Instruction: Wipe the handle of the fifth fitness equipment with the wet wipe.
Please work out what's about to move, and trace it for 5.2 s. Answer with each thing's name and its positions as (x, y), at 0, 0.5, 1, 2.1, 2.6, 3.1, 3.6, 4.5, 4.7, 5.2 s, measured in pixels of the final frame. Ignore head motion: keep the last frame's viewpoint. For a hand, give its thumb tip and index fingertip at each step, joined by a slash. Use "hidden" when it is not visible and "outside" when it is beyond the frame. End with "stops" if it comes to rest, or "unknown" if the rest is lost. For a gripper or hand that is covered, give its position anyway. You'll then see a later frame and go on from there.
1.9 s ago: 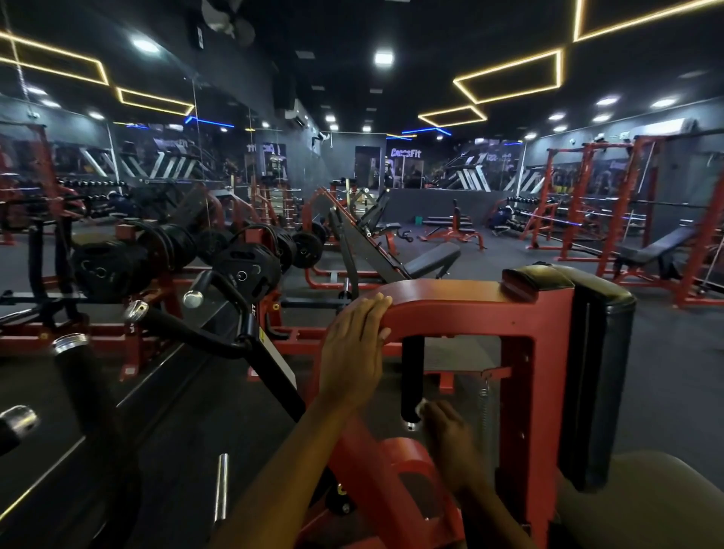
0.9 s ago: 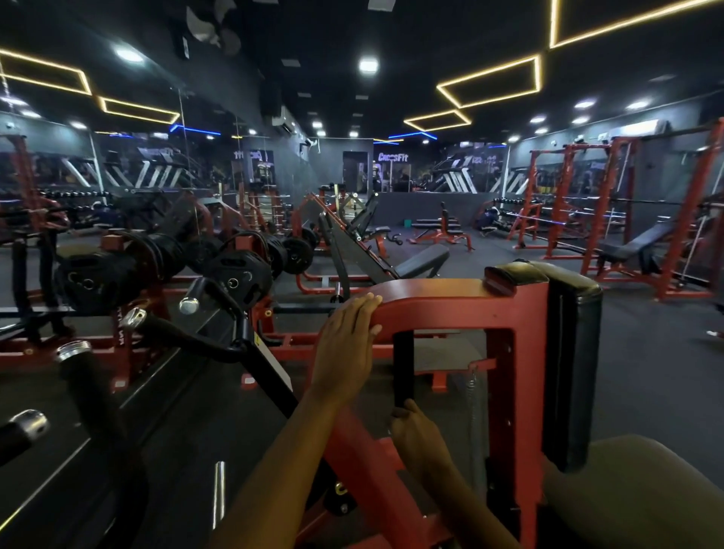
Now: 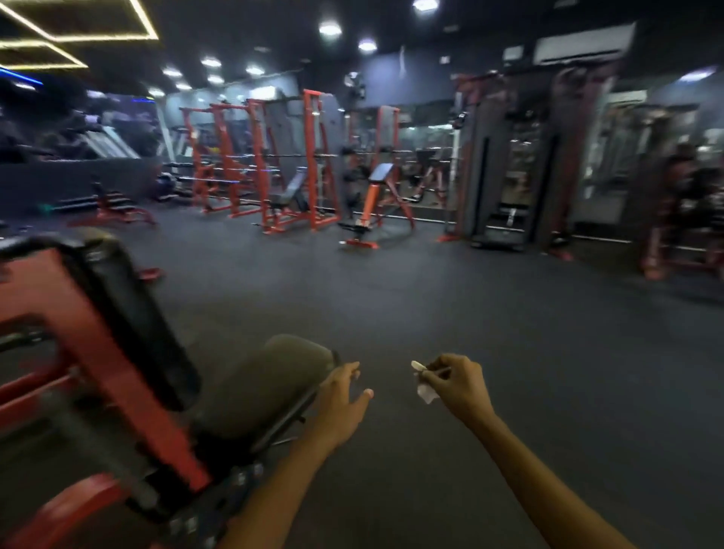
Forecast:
white wet wipe: (425, 385) (639, 366) (719, 320) outside outside outside outside outside outside outside
left hand: (368, 390)/(357, 363) (575, 355)/(566, 342) (652, 311)/(651, 305) (722, 238)/(723, 235) outside outside outside outside outside outside
right hand: (420, 372)/(425, 375) (642, 352)/(650, 356) (719, 313)/outside outside outside outside outside outside outside outside

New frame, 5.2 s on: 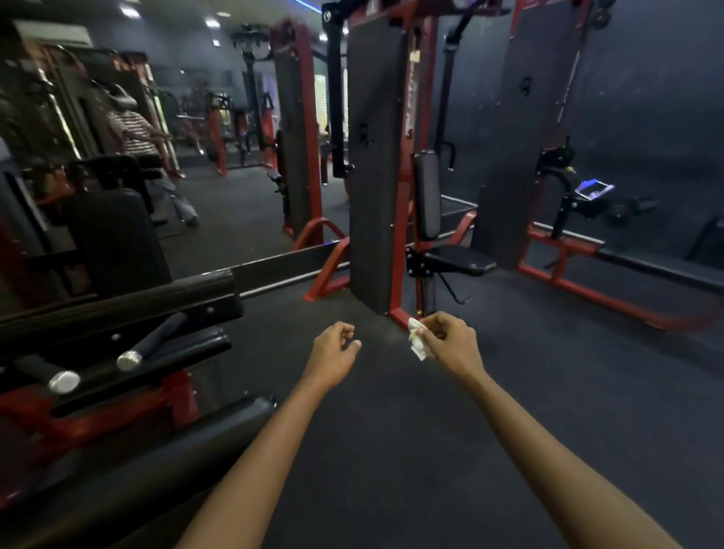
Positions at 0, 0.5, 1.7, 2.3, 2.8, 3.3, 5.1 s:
white wet wipe: (419, 340) (377, 250) (219, 238) (111, 296) (39, 360) (39, 363) (53, 341)
left hand: (358, 342)/(355, 331) (338, 264)/(333, 260) (202, 264)/(194, 265) (95, 327)/(77, 336) (88, 353)/(72, 367) (98, 349)/(85, 365) unknown
right hand: (418, 328)/(418, 329) (369, 239)/(374, 246) (211, 238)/(216, 239) (102, 295)/(92, 299) (48, 355)/(36, 360) (49, 355)/(46, 363) (60, 337)/(57, 341)

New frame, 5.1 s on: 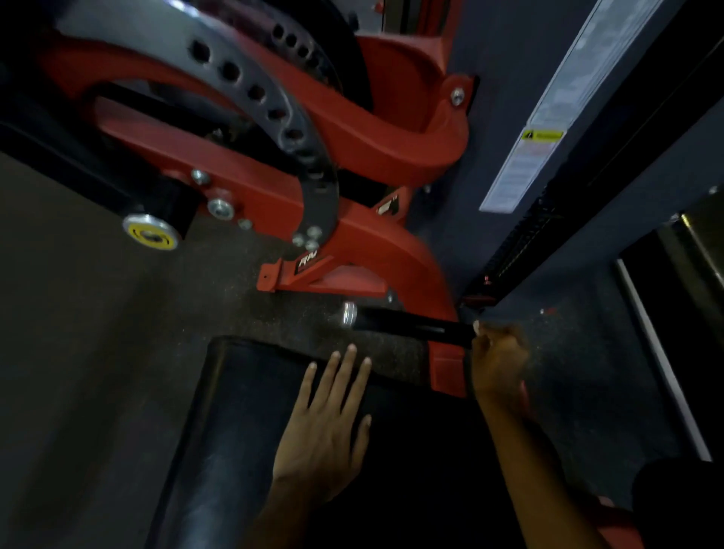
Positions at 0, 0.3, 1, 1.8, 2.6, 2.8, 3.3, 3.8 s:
white wet wipe: (476, 327) (480, 316) (380, 308) (370, 293) (438, 298) (383, 326) (364, 317) (457, 337)
right hand: (484, 339)/(480, 333) (479, 320)/(476, 316) (398, 313)/(388, 305) (374, 292)/(361, 294) (432, 299)/(428, 299) (391, 333)/(383, 321) (371, 338)/(367, 335) (459, 348)/(456, 341)

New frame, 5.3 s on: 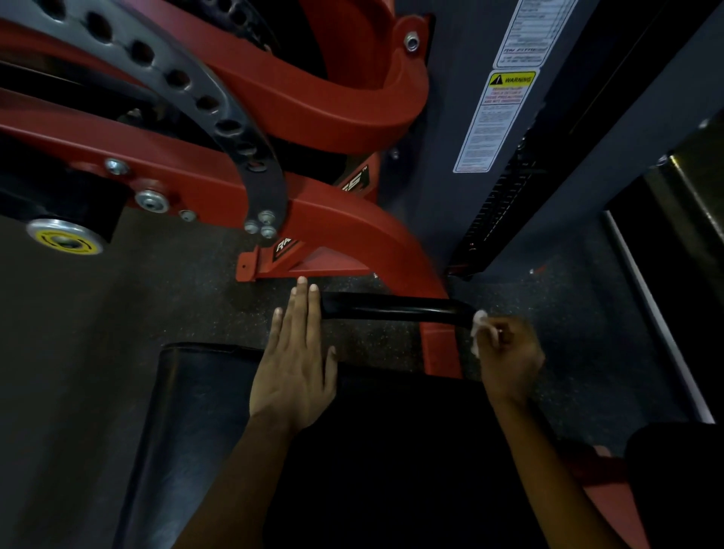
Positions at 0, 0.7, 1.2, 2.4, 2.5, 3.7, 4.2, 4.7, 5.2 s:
white wet wipe: (482, 329) (489, 314) (459, 300) hidden hidden (475, 330) (495, 338) (463, 321) (455, 377)
left hand: (331, 345)/(306, 290) (388, 357)/(358, 299) (392, 358)/(360, 299) (392, 360)/(362, 298) (391, 359)/(362, 298) (391, 360)/(361, 299) (390, 361)/(360, 300) (390, 360)/(362, 299) (405, 472)/(388, 409)
right hand: (480, 320)/(480, 325) (494, 317)/(492, 317) (467, 305)/(457, 296) (482, 306)/(474, 305) (473, 302)/(463, 301) (481, 327)/(479, 339) (502, 336)/(502, 336) (462, 324)/(462, 314) (457, 383)/(450, 362)

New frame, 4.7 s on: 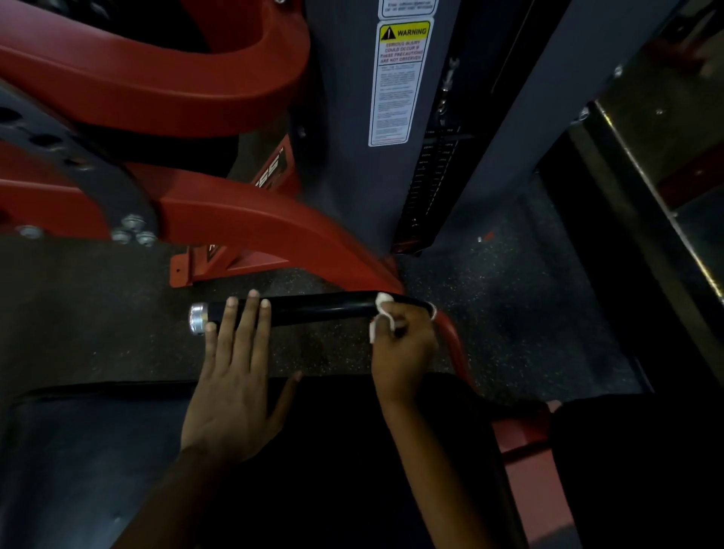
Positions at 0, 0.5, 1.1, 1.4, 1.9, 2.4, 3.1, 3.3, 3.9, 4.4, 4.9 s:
white wet wipe: (382, 312) (373, 378) outside outside outside outside outside outside outside outside outside
left hand: (299, 371)/(260, 306) (322, 493)/(304, 424) outside outside outside outside outside outside outside outside outside
right hand: (382, 316)/(380, 306) (374, 385)/(367, 362) outside outside outside outside outside outside outside outside outside

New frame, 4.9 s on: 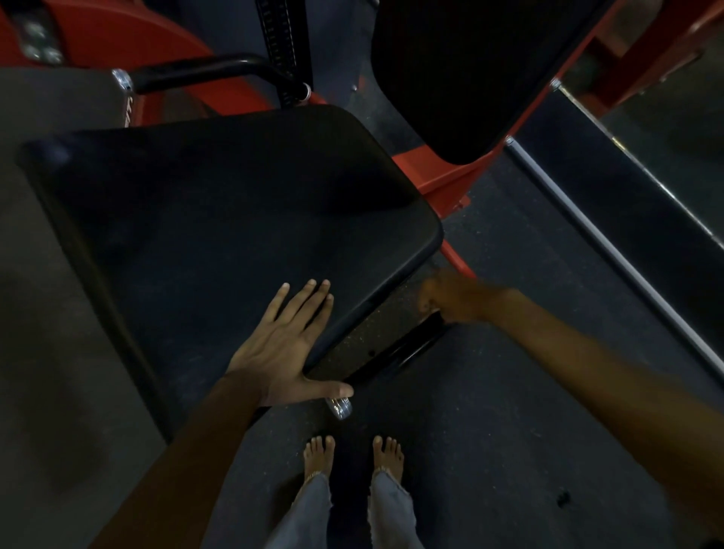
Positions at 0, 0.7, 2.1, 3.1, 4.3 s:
white wet wipe: (434, 317) (467, 318) (395, 380) (479, 289) (477, 282)
left hand: (353, 389)/(329, 289) (353, 389)/(331, 295) (355, 390)/(333, 294) (453, 336)/(450, 283) (448, 338)/(443, 287)
right hand: (438, 309)/(422, 312) (467, 328)/(467, 317) (390, 390)/(394, 387) (480, 293)/(476, 287) (490, 281)/(477, 273)

